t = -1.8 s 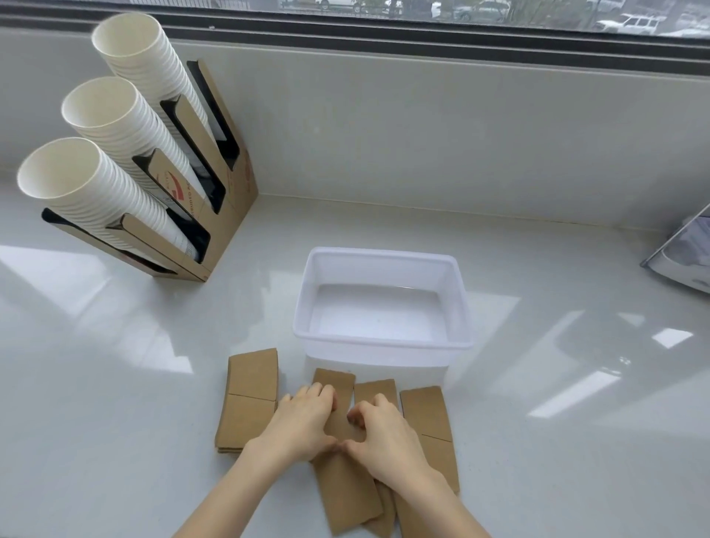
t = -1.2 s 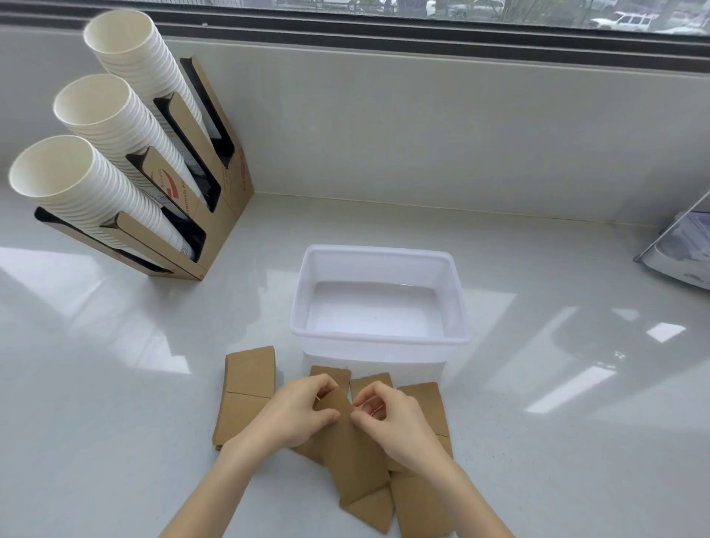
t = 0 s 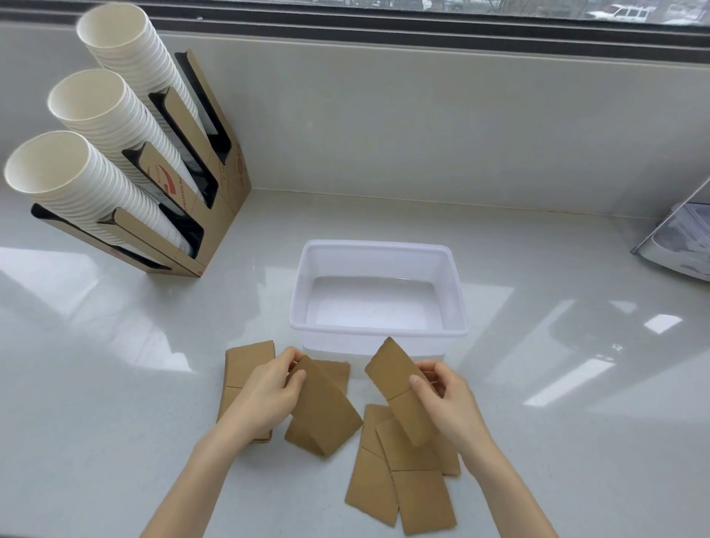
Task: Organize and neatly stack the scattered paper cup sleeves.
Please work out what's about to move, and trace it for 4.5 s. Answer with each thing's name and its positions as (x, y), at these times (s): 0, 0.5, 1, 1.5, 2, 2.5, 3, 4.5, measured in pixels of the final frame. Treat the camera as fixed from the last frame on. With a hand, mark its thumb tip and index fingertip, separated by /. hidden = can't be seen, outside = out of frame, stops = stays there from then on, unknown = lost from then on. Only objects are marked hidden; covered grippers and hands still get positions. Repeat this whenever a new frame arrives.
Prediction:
brown paper cup sleeve: (402, 390) (346, 406) (337, 391) (339, 387) (349, 389) hidden hidden hidden
brown paper cup sleeve: (418, 477) (418, 477) (418, 477) (429, 475) (409, 414) (377, 412) (346, 385) hidden
brown paper cup sleeve: (447, 457) (447, 457) (447, 457) (447, 457) (447, 457) (447, 457) (426, 418) (365, 390)
left hand: (304, 363)/(311, 366) (317, 367)/(329, 373) (312, 369)/(319, 362) (310, 366)/(317, 356) (327, 371)/(339, 365) (354, 386)/(360, 376) (320, 367)/(323, 356) (333, 365)/(345, 363)
right hand: (409, 372)/(402, 366) (356, 384)/(354, 376) (391, 408)/(411, 380) (410, 423)/(421, 389) (390, 369)/(392, 347) (350, 364)/(347, 353) (418, 407)/(442, 390) (375, 356)/(366, 354)

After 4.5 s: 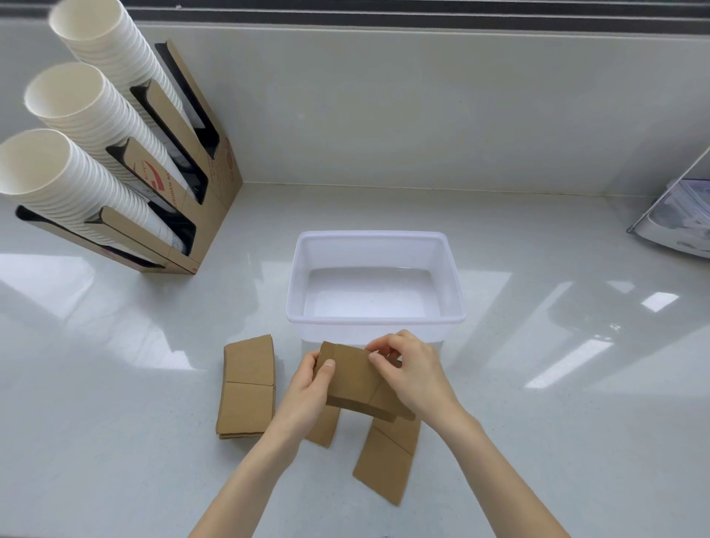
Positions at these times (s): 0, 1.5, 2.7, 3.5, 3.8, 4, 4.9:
brown paper cup sleeve: (364, 379) (334, 368) hidden hidden hidden hidden hidden
brown paper cup sleeve: (388, 453) (408, 412) (366, 383) (388, 382) (389, 383) (387, 384) (417, 371)
brown paper cup sleeve: (324, 424) (324, 424) (324, 424) (324, 424) (324, 424) (324, 424) (329, 409)
left hand: (332, 356)/(344, 353) (310, 355)/(290, 336) (345, 367)/(344, 354) (355, 390)/(355, 360) (354, 388)/(357, 362) (352, 388)/(359, 359) (337, 381)/(325, 346)
right hand: (373, 345)/(364, 343) (408, 367)/(403, 345) (379, 363)/(382, 333) (414, 385)/(411, 357) (418, 387)/(411, 349) (422, 387)/(411, 367) (447, 380)/(444, 362)

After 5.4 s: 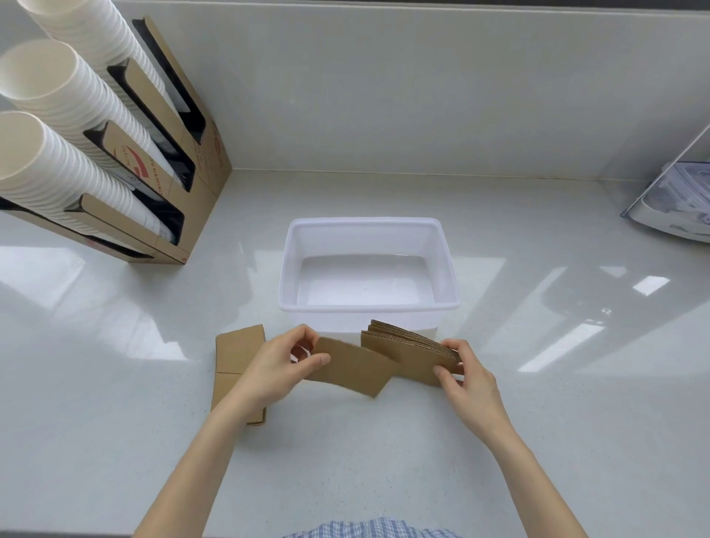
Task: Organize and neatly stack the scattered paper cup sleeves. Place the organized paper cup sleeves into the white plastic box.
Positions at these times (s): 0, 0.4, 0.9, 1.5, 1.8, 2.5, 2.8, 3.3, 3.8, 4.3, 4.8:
stack of brown cup sleeves: (235, 366) (235, 366) (235, 366) (235, 366) (235, 366) (235, 366) (235, 366) (235, 366) (231, 395) (244, 393) (289, 368)
brown paper cup sleeve: (349, 367) (379, 369) (383, 368) (375, 363) (374, 364) (300, 348) (256, 352) (247, 355) (242, 359) (251, 367) (292, 377)
left hand: (328, 355)/(321, 356) (344, 356)/(339, 355) (355, 359)/(341, 345) (343, 364)/(337, 325) (343, 361)/(340, 334) (267, 324)/(273, 315) (239, 320)/(250, 313) (227, 339)/(209, 332) (240, 349)/(235, 348) (256, 366)/(250, 356) (298, 382)/(285, 331)
right hand: (436, 363)/(435, 346) (423, 368)/(418, 352) (419, 382)/(410, 349) (406, 379)/(394, 345) (403, 377)/(393, 347) (322, 366)/(320, 347) (271, 342)/(272, 337) (260, 349)/(267, 352) (255, 357)/(271, 361) (259, 368)/(282, 350) (307, 379)/(308, 335)

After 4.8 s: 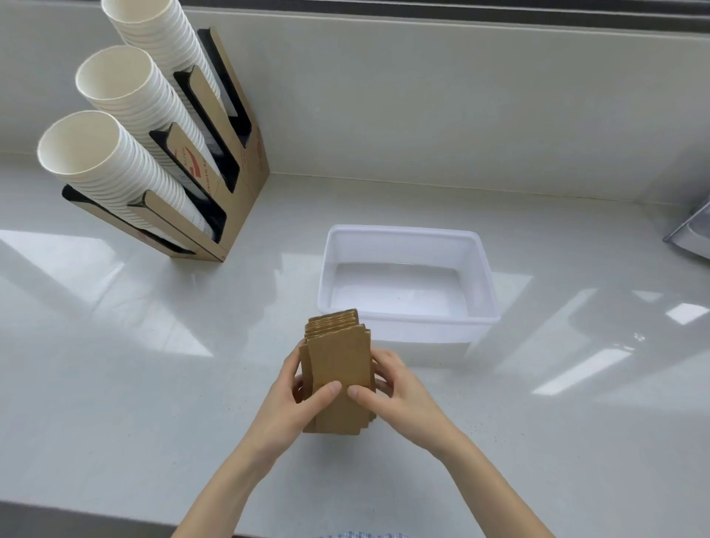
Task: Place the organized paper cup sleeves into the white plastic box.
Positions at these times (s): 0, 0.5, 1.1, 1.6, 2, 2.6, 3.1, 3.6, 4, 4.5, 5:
stack of brown cup sleeves: (336, 372) (391, 357) (368, 361) (373, 361) (385, 362) (392, 376) (394, 378) (393, 378) (395, 370) (394, 336) (386, 286)
brown paper cup sleeve: (336, 380) (388, 386) (365, 390) (371, 380) (380, 383) (391, 405) (391, 406) (392, 403) (393, 387) (389, 341) (382, 294)
left hand: (340, 386)/(324, 334) (386, 392)/(376, 327) (379, 401)/(358, 326) (378, 397)/(356, 341) (374, 388)/(352, 317) (375, 411)/(365, 334) (365, 411)/(352, 334) (375, 411)/(379, 353) (369, 398)/(363, 345) (366, 339)/(363, 305) (357, 279)/(364, 261)
right hand: (347, 384)/(348, 339) (388, 397)/(406, 330) (372, 412)/(382, 344) (389, 417)/(398, 347) (403, 411)/(412, 342) (412, 410)/(423, 345) (418, 407)/(434, 340) (418, 405)/(432, 341) (422, 397)/(436, 326) (415, 360)/(421, 307) (390, 260)/(394, 246)

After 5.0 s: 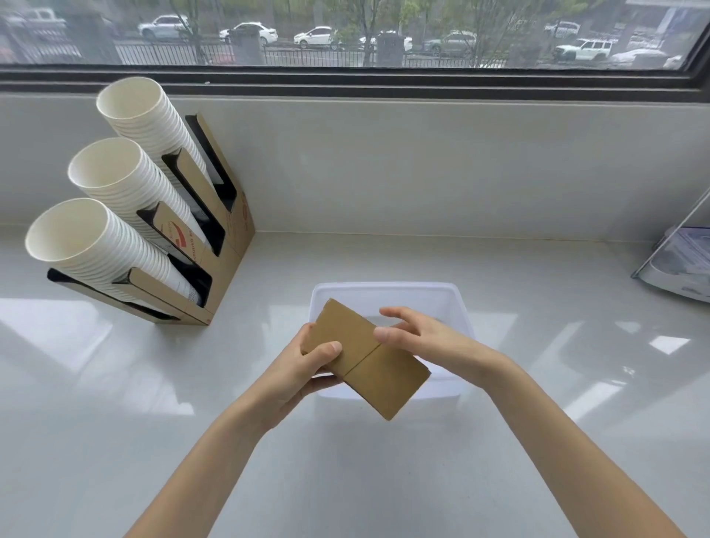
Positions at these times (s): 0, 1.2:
stack of brown cup sleeves: (366, 357) (343, 337)
brown paper cup sleeve: (365, 359) (339, 330)
left hand: (339, 349)/(347, 325) (311, 321)/(325, 318)
right hand: (370, 327)/(375, 308) (338, 317)/(352, 333)

